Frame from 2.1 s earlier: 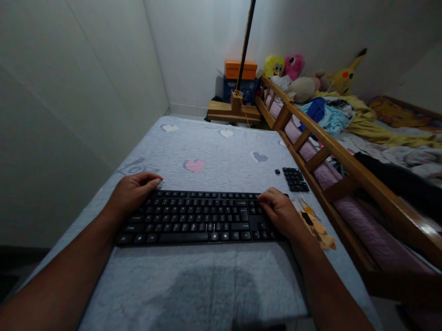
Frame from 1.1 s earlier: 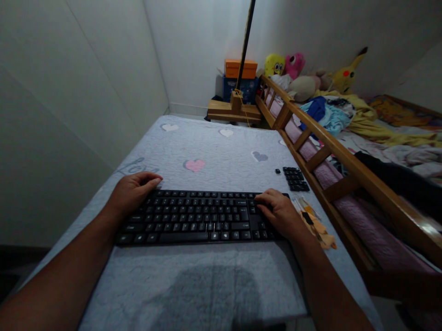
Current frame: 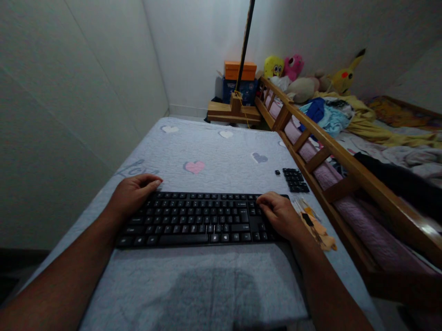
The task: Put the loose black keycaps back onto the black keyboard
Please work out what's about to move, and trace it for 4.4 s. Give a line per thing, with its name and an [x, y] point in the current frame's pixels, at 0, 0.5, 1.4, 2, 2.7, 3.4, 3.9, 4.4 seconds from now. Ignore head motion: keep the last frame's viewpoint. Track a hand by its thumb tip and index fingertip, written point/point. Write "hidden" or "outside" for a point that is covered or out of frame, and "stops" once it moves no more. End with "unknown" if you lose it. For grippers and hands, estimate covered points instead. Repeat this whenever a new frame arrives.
small black keycap: [278, 172] [278, 172] [278, 172] [278, 172] [278, 172] [278, 172] [278, 171] [275, 182]
right hand: [262, 204]/[257, 206] [260, 203]/[255, 204] [261, 205]/[255, 206] [260, 203]/[258, 210] [267, 200]/[261, 202] [284, 177]/[279, 177] [280, 174]/[275, 172] [274, 183]/[272, 181]

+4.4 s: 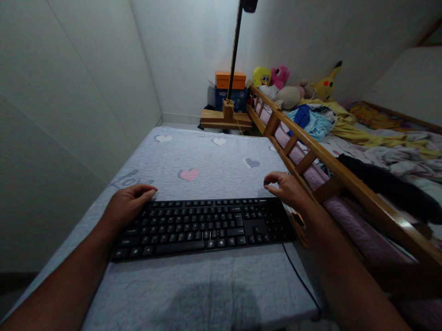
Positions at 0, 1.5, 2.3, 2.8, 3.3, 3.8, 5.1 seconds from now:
small black keycap: [266, 186] [257, 206] [258, 206] [258, 206] [258, 206] [258, 205] hidden
right hand: [266, 186]/[264, 185] [259, 207]/[255, 209] [260, 207]/[258, 210] [259, 206]/[258, 209] [260, 206]/[258, 210] [259, 207]/[259, 209] [277, 197]/[270, 197]

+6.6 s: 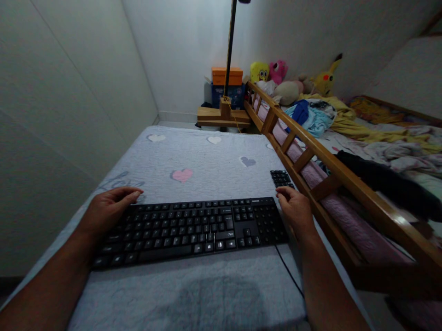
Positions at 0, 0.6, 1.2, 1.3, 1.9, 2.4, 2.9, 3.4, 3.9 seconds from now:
wide black keycap: hidden hidden [284, 190] [285, 190] [285, 190] [273, 225] [270, 232] [269, 234] [268, 235]
right hand: [279, 194]/[274, 191] [288, 189]/[284, 189] [285, 192]/[281, 188] [286, 193]/[281, 188] [287, 195]/[284, 190] [278, 232]/[270, 226] [275, 239]/[270, 235] [276, 241]/[267, 239] [275, 243]/[266, 239]

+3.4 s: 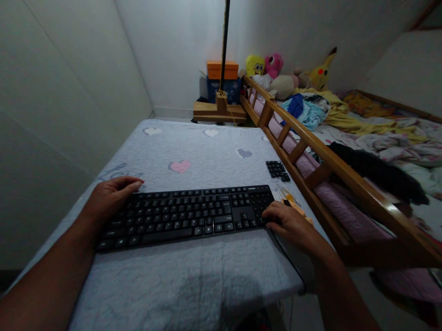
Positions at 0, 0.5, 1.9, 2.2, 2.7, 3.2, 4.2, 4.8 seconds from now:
right hand: [271, 223]/[263, 222] [270, 225]/[261, 222] [267, 221]/[262, 221] [266, 221]/[262, 222] [265, 219]/[264, 225] [268, 218]/[264, 221] [293, 179]/[288, 180] [285, 180]/[282, 177]

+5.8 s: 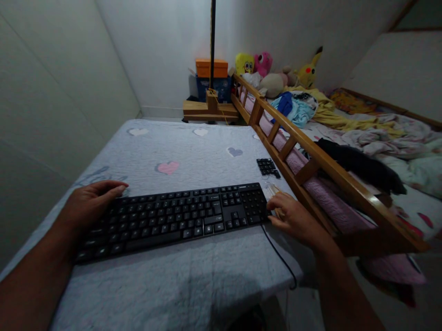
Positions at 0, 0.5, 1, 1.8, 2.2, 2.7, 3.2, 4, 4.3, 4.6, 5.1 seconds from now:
long black keycap: [277, 174] [277, 174] [277, 174] [277, 174] [277, 174] [277, 174] [277, 174] [278, 173] [278, 173] [280, 171] [274, 192]
right hand: [272, 217]/[268, 214] [269, 219]/[265, 218] [268, 218]/[265, 223] [268, 220]/[263, 219] [267, 217]/[264, 221] [265, 216]/[264, 221] [265, 216]/[263, 221] [278, 174]/[277, 172] [277, 175]/[276, 174] [280, 174]/[278, 171] [275, 197]/[271, 188]

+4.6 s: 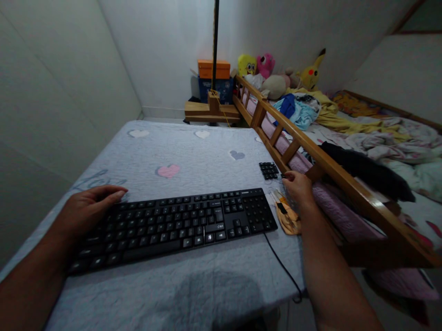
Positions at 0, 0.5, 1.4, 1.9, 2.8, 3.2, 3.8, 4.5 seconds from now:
long black keycap: [284, 176] [279, 199] [273, 219] stops
right hand: [283, 179]/[282, 175] [279, 205]/[275, 195] [275, 223]/[269, 213] stops

